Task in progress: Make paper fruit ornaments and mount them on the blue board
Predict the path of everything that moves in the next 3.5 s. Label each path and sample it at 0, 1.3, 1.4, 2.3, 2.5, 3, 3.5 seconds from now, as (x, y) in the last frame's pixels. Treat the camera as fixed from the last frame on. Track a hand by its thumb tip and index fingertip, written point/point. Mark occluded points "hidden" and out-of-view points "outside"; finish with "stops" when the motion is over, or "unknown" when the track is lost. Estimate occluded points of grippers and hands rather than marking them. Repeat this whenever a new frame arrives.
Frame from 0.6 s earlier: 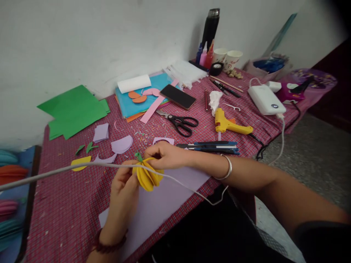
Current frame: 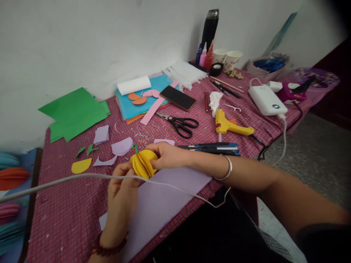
left hand: (137, 168)/(134, 167) (147, 165)/(128, 151) (144, 166)/(122, 151) (145, 174)/(130, 167) (147, 179)/(129, 166) (139, 174)/(127, 159) (142, 173)/(126, 155)
right hand: (149, 168)/(147, 162) (150, 168)/(146, 167) (149, 167)/(146, 166) (149, 174)/(146, 173) (147, 171)/(150, 174) (150, 164)/(154, 164) (148, 168)/(152, 169)

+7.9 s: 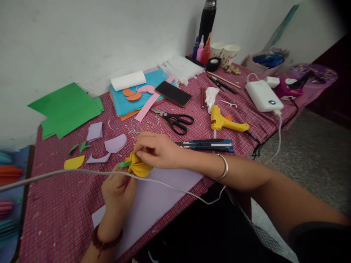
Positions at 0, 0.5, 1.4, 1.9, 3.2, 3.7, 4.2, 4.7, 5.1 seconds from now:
left hand: (136, 170)/(137, 170) (136, 170)/(135, 172) (137, 170)/(136, 172) (133, 172)/(134, 171) (137, 172)/(136, 179) stops
right hand: (139, 155)/(137, 159) (135, 160)/(140, 158) (138, 165)/(139, 169) (142, 166)/(143, 169) (138, 159)/(138, 162) (139, 161)/(137, 165) stops

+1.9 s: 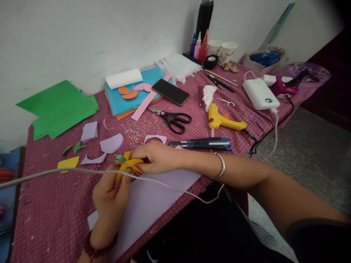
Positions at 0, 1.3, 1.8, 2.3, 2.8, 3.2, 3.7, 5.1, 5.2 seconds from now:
left hand: (130, 172)/(130, 172) (133, 172)/(133, 180) (131, 172)/(131, 183) (134, 171)/(132, 181) (134, 172)/(132, 183) (134, 172)/(132, 182) (135, 172)/(133, 181) (123, 171)/(123, 169) (124, 171)/(124, 169)
right hand: (138, 167)/(140, 169) (134, 159)/(135, 162) (135, 162)/(134, 165) (136, 160)/(133, 164) (136, 161)/(133, 165) (136, 162)/(132, 165) (135, 163)/(133, 166) (132, 164)/(134, 167) (131, 167)/(133, 168)

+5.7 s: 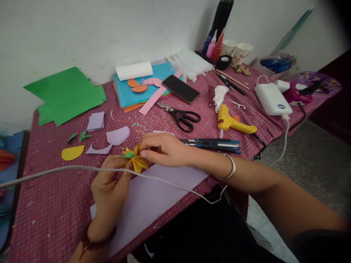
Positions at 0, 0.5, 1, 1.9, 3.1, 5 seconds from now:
yellow paper fruit ornament with green stem: (135, 159) (135, 165) (137, 159) (135, 155) (67, 182) outside
left hand: (133, 166)/(133, 166) (130, 164)/(130, 162) (133, 165)/(125, 155) (130, 162)/(129, 162) (44, 219)/(52, 206) outside
right hand: (140, 154)/(143, 158) (144, 157)/(143, 161) (145, 152)/(147, 156) (150, 149)/(146, 152) (142, 157)/(146, 162) (150, 154)/(152, 156)

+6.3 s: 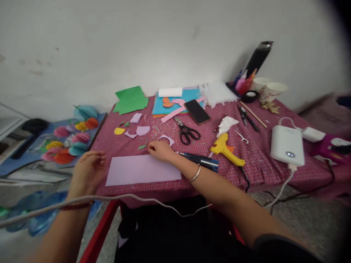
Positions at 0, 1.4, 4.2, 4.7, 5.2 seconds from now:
right hand: (150, 150)/(150, 152) (140, 145)/(139, 142) unknown

